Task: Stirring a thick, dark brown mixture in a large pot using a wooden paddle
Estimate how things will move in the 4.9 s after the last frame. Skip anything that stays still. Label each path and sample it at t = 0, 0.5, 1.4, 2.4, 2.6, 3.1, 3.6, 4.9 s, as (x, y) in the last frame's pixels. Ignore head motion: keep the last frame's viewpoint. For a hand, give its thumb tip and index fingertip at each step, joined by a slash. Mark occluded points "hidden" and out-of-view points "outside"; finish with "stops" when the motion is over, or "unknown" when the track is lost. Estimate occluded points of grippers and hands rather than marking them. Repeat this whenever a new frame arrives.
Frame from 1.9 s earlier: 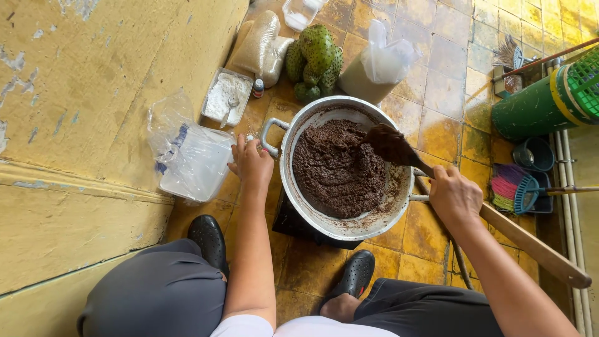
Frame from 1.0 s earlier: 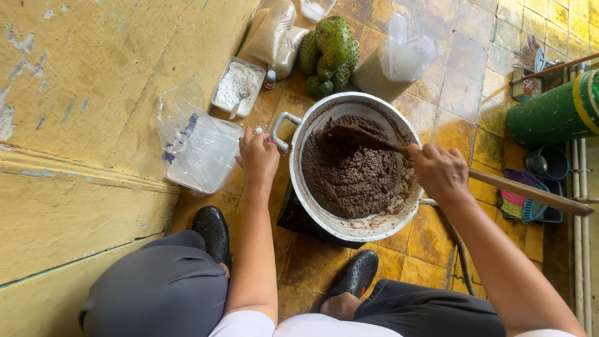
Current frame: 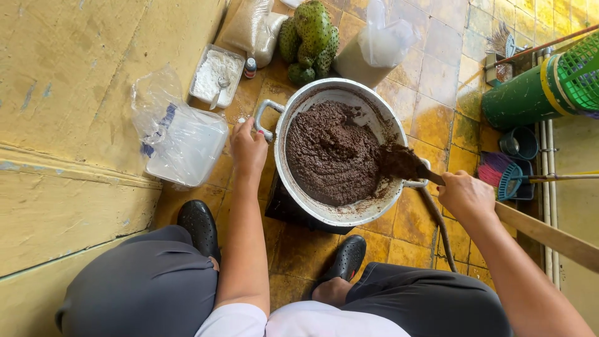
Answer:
long wooden paddle: (482, 201) (423, 181) (471, 189) (357, 208) (367, 206) (403, 223) (386, 222) (488, 220)
right hand: (438, 188)/(445, 187) (389, 162)/(387, 156) (439, 176)/(439, 167) (342, 169)/(334, 177) (355, 164)/(342, 169) (392, 181)/(374, 182) (376, 187)/(362, 193) (427, 209)/(429, 203)

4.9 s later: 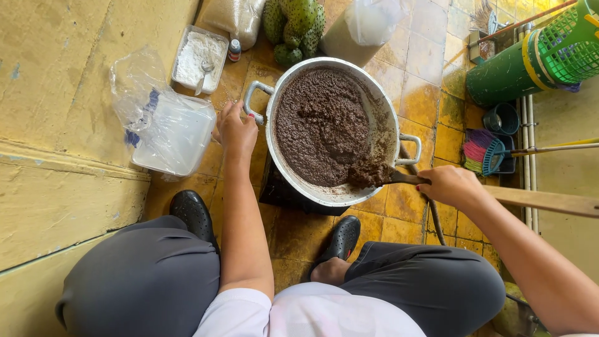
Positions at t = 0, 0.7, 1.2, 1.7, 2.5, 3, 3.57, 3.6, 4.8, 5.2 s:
long wooden paddle: (477, 192) (353, 211) (357, 186) (376, 177) (465, 182) (399, 207) (325, 183) (328, 182) (399, 168) (481, 171)
right hand: (419, 185)/(420, 179) (328, 181)/(332, 181) (353, 150)/(339, 151) (379, 147)/(359, 150) (419, 176)/(421, 173) (371, 203)/(367, 192) (323, 145)/(313, 150) (326, 142)/(314, 147) (390, 158)/(385, 156) (432, 164)/(436, 161)

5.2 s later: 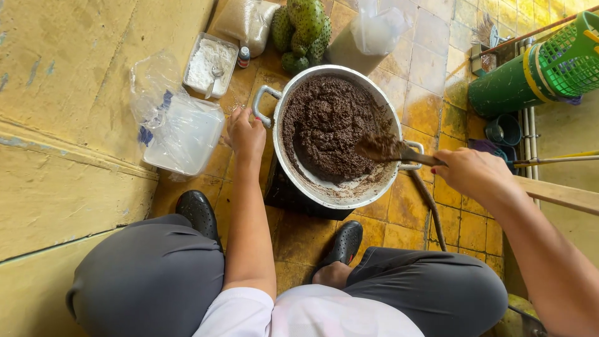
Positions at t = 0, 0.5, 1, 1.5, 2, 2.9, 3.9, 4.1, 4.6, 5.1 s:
long wooden paddle: (482, 175) (441, 178) (421, 164) (476, 198) (406, 170) (415, 168) (398, 197) (364, 184) (355, 197) (375, 207)
left hand: (255, 121)/(254, 111) (259, 127)/(250, 110) (259, 129)/(251, 111) (259, 127)/(250, 108) (258, 135)/(253, 112) (258, 123)/(252, 107) (256, 125)/(253, 110) (255, 126)/(252, 109) (260, 134)/(245, 109) (278, 134)/(265, 104)
right hand: (434, 167)/(438, 165) (407, 163)/(410, 155) (393, 151)/(388, 141) (432, 184)/(435, 182) (376, 156)/(375, 146) (401, 155)/(396, 146) (373, 196)/(377, 187) (347, 182)/(351, 178) (346, 158)/(333, 163) (372, 161)/(359, 168)

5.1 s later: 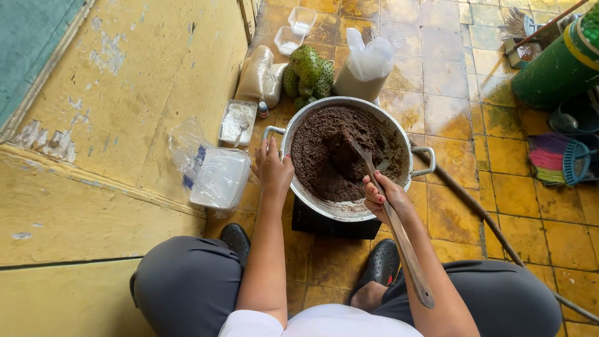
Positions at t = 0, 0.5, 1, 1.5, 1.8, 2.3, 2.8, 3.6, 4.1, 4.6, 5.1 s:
long wooden paddle: (388, 213) (369, 210) (419, 182) (493, 166) (472, 159) (421, 126) (440, 154) (465, 141) (401, 113) (497, 151) (431, 164)
left hand: (286, 160)/(273, 139) (267, 155)/(263, 121) (282, 126)/(274, 105) (273, 156)/(260, 146) (269, 157)/(262, 148) (267, 157)/(263, 147) (273, 158)/(266, 147) (271, 156)/(266, 150) (274, 157)/(264, 148) (276, 156)/(265, 144) (280, 157)/(266, 143)
right hand: (375, 169)/(364, 178) (360, 178)/(350, 186) (393, 158)/(396, 167) (435, 158)/(441, 155) (433, 155)/(432, 148) (383, 134)/(378, 134) (409, 159)/(399, 149) (431, 137)/(424, 128) (370, 127)/(363, 127) (449, 149)/(444, 137) (393, 158)/(392, 156)

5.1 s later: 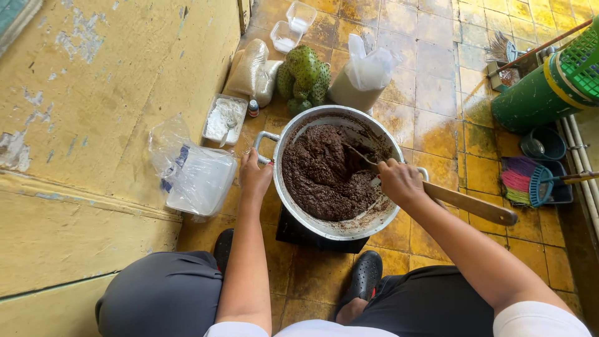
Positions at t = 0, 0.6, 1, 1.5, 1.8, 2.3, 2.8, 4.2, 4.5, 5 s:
long wooden paddle: (423, 186) (486, 203) (433, 197) (455, 193) (481, 222) (387, 229) (359, 230) (386, 242) (383, 252) (369, 219)
left hand: (270, 167)/(254, 149) (257, 164)/(251, 152) (257, 172)/(252, 154) (257, 169)/(254, 155) (255, 165)/(251, 153) (257, 161)/(255, 156) (258, 162)/(256, 158) (262, 165)/(255, 150) stops
right hand: (385, 176)/(384, 174) (437, 185)/(436, 180) (389, 186)/(389, 181) (404, 177)/(406, 173) (430, 206)/(432, 200) (359, 226)/(366, 220) (345, 188)/(332, 195) (375, 199)/(361, 206) (367, 214)/(357, 219) (360, 217)/(364, 198)

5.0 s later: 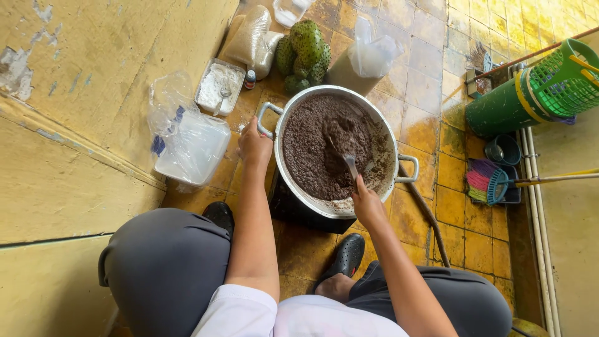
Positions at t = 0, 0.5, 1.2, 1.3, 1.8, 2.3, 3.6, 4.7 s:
long wooden paddle: (363, 198) (396, 196) (472, 196) (466, 206) (351, 220) (360, 212) (372, 233) (479, 181)
right hand: (355, 195)/(360, 178) (386, 192)/(379, 172) (444, 194)/(428, 192) (428, 210)/(419, 203) (336, 201)/(339, 197) (361, 181)/(347, 180) (366, 198)/(356, 203) (440, 188)/(447, 193)

